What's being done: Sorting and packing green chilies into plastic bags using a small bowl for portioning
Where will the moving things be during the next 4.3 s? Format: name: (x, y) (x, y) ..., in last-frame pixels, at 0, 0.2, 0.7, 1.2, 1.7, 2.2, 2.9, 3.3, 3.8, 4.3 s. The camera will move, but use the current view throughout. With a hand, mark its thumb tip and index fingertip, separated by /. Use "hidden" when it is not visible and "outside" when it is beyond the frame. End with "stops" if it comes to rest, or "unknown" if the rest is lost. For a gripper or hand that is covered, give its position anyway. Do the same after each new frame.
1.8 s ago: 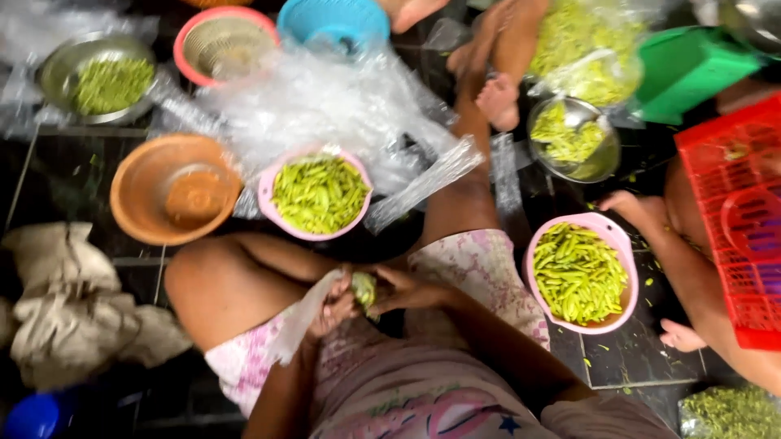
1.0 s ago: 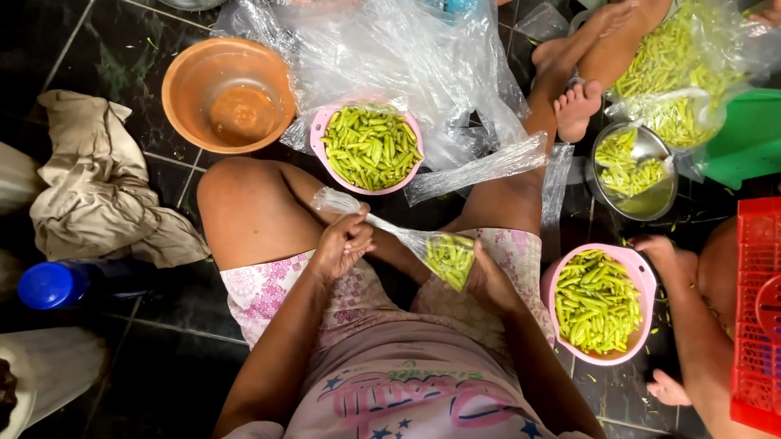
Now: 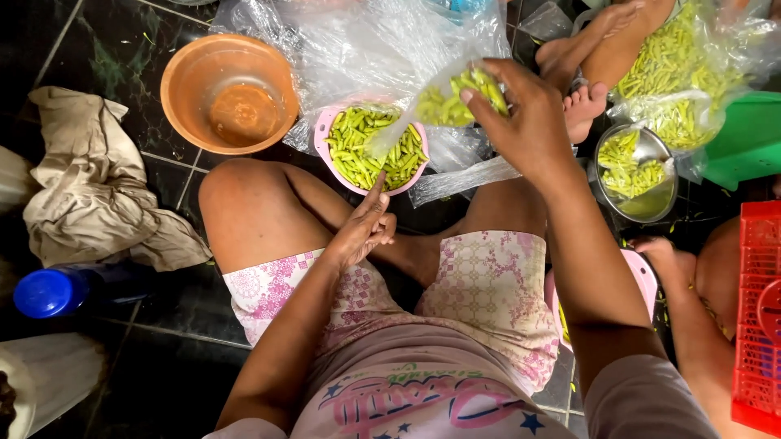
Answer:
small clear plastic bag: (442, 104) (439, 90) (424, 68) (426, 55) (419, 73) (419, 71) (444, 28) (447, 196) (404, 213) (411, 205)
left hand: (382, 198)/(386, 172) (395, 210)/(378, 170) (403, 226)/(377, 174) (402, 229)/(377, 176) (405, 230)/(378, 176) (406, 230)/(377, 177) (407, 234)/(377, 179) (408, 235)/(401, 185) (400, 226)/(413, 198) (410, 224)/(401, 233)
right hand: (468, 95)/(481, 65) (460, 73)/(467, 46) (439, 56)/(446, 22) (448, 40)/(463, 1) (449, 41)/(451, 21) (453, 39)/(455, 13) outside (516, 204)/(520, 205) (396, 99)/(390, 89) (397, 93)/(393, 72)

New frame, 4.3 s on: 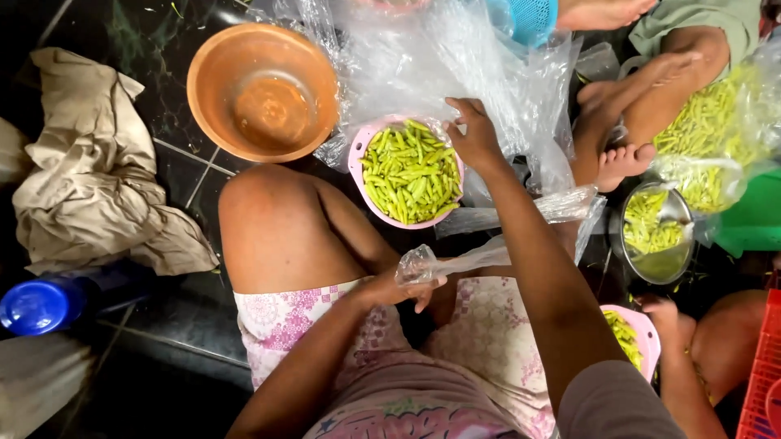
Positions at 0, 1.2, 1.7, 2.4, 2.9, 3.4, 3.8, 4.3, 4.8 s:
small clear plastic bag: (449, 262) (455, 266) (454, 263) (457, 253) (461, 263) (458, 266) (466, 264) (458, 266) (455, 272)
pile of clear plastic bags: (445, 73) (430, 67) (417, 55) stops
left hand: (445, 283)/(434, 290) (425, 284)/(458, 272) (433, 281)/(460, 269) (444, 286)/(454, 286) (437, 273)/(461, 277) (438, 274)/(460, 277) (435, 286)/(459, 278) (434, 281)/(459, 275) (439, 280)/(461, 278)
right hand: (446, 124)/(446, 100) (452, 102)/(446, 83) (410, 102)/(395, 100) (425, 146)/(411, 141) (446, 129)/(428, 118) (420, 152)/(418, 135) (441, 147)/(437, 127) (399, 140)/(386, 135) (386, 157)/(383, 148)

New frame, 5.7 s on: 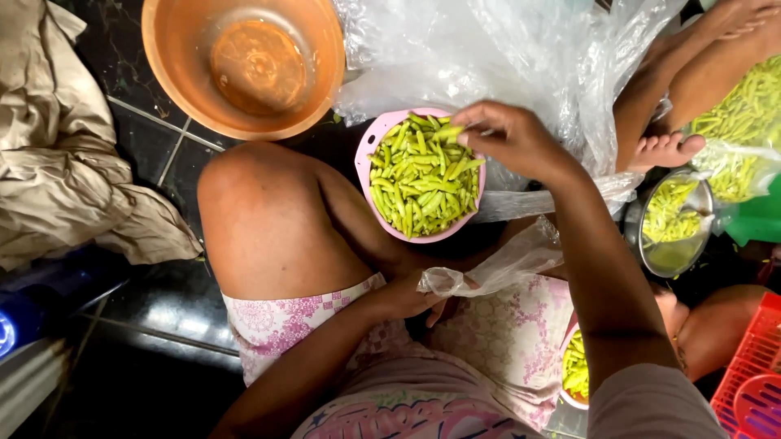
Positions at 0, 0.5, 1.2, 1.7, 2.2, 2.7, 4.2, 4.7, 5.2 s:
small clear plastic bag: (486, 271) (473, 288) (450, 306) (447, 297) (445, 288) (439, 281) (434, 274) stops
pink bowl of green chilies: (422, 174) (426, 190) (427, 174) (427, 174) (427, 174) (429, 173) (427, 162) (422, 158) (428, 161)
left hand: (450, 295)/(459, 310) (449, 296)/(461, 313) (440, 320)/(417, 337) (435, 319)/(425, 310) (438, 309)/(425, 303) (431, 290)/(414, 300) (426, 278)/(412, 295) (430, 278)/(417, 290) (425, 270)/(420, 277)
right hand: (463, 140)/(456, 118) (488, 134)/(468, 114) (454, 206)/(460, 192) (510, 202)/(521, 196) (515, 180)/(513, 168) (481, 208)/(481, 184) (462, 205)/(456, 185) (455, 199)/(447, 184) (457, 210)/(441, 195)

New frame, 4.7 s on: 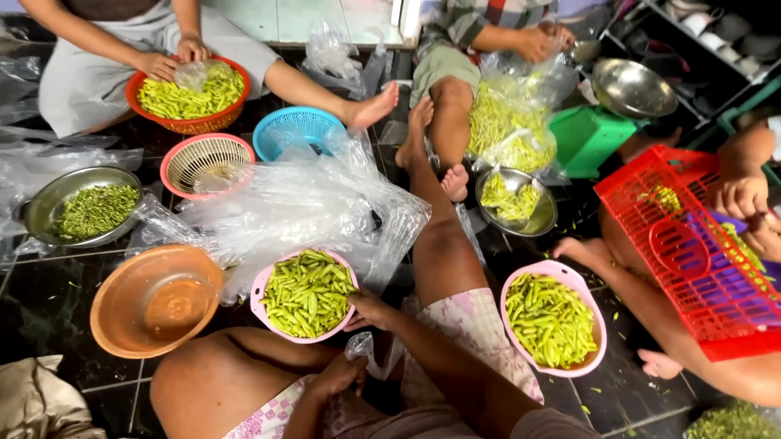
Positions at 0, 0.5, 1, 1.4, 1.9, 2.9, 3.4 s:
small clear plastic bag: (370, 354) (372, 351) (378, 358) (379, 364) (388, 371) (400, 369) (406, 369)
pink bowl of green chilies: (306, 294) (302, 291) (306, 293) (303, 295) (296, 293) (391, 179) (399, 159)
left hand: (365, 359)/(366, 377) (358, 357)/(362, 366) (364, 364)/(365, 370) (367, 371)/(374, 368) (382, 371)/(384, 382) (378, 394)/(385, 412) (384, 391)/(390, 403)
right hand: (346, 299)/(343, 297) (345, 303)/(337, 304) (348, 310)/(339, 308) (345, 313)/(335, 308) (332, 315)/(331, 306) (438, 216)/(425, 210) (431, 190)/(425, 186)

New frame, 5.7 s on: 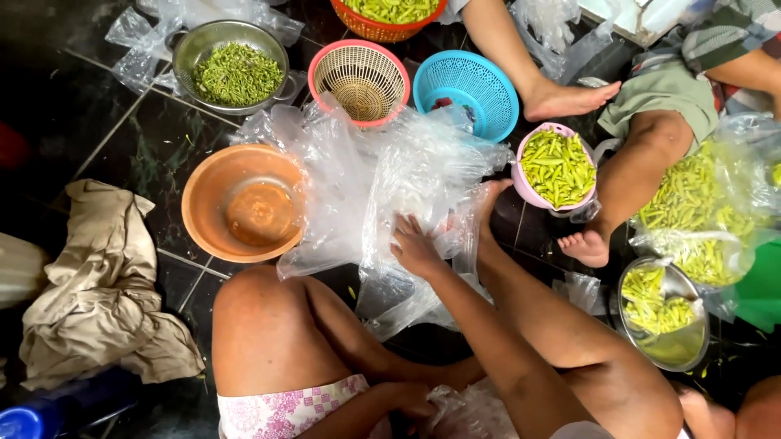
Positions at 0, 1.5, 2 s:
small clear plastic bag: (461, 409) (475, 438) (467, 421)
pile of clear plastic bags: (384, 189) (382, 208) (382, 208)
left hand: (430, 416)/(413, 434) outside (437, 430)/outside
right hand: (391, 250)/(394, 239) (423, 272)/(418, 265) (531, 186)/(526, 173)

